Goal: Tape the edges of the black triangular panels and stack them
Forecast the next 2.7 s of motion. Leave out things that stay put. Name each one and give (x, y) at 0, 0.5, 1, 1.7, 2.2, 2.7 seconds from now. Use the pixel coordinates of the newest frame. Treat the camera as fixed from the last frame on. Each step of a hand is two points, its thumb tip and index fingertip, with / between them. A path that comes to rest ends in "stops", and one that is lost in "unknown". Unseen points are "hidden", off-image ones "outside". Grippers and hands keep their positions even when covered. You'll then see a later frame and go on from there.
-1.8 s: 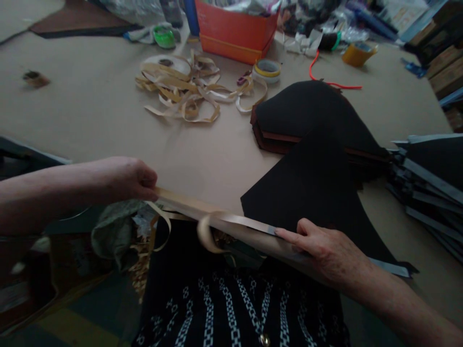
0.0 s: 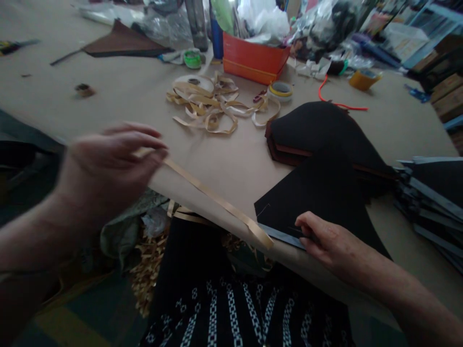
yellow-handled blade: hidden (298, 224) (271, 252) (268, 257) (274, 253) (270, 259)
left hand: (167, 156)/(166, 150) (263, 228)/(244, 227) (245, 224)/(239, 229) (247, 248)/(246, 254) (241, 229)/(233, 242) (242, 231)/(231, 243)
right hand: (304, 241)/(296, 232) (303, 231)/(298, 243) (268, 239)/(264, 216) (263, 240)/(255, 225) (269, 240)/(265, 219) (266, 245)/(255, 232)

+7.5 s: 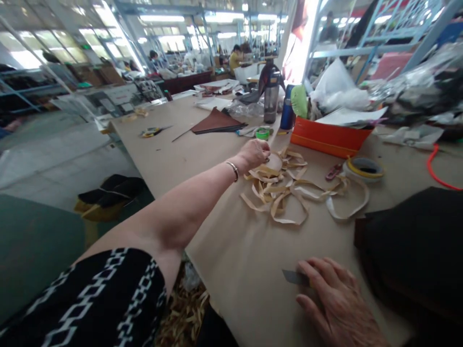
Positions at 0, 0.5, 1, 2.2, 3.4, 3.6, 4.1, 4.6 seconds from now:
tan tape roll: (268, 162) (267, 168) (260, 160) (242, 269) (230, 278) (228, 279) (233, 279) (232, 276)
left hand: (272, 154)/(269, 153) (281, 169)/(275, 162) (271, 136)/(266, 137) (213, 263)/(230, 254) (206, 291)/(218, 268) (195, 295)/(199, 259) (203, 298)/(203, 274) (228, 323)/(242, 282)
right hand: (305, 291)/(301, 265) (311, 289)/(300, 267) (311, 290)/(300, 267) (292, 305)/(280, 283) (229, 285)/(233, 290) (228, 289)/(232, 291) (277, 276)/(273, 274) (279, 301)/(271, 300)

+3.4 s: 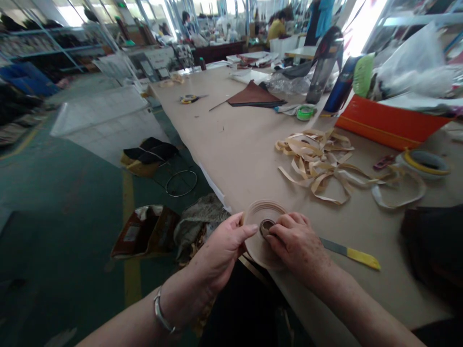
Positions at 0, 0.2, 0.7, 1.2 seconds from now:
left hand: (264, 227)/(268, 215) (252, 229)/(246, 208) (249, 237)/(243, 222) (265, 262)/(283, 234)
right hand: (269, 235)/(271, 240) (267, 237)/(269, 240) (319, 235)/(311, 234) (324, 251)/(316, 249)

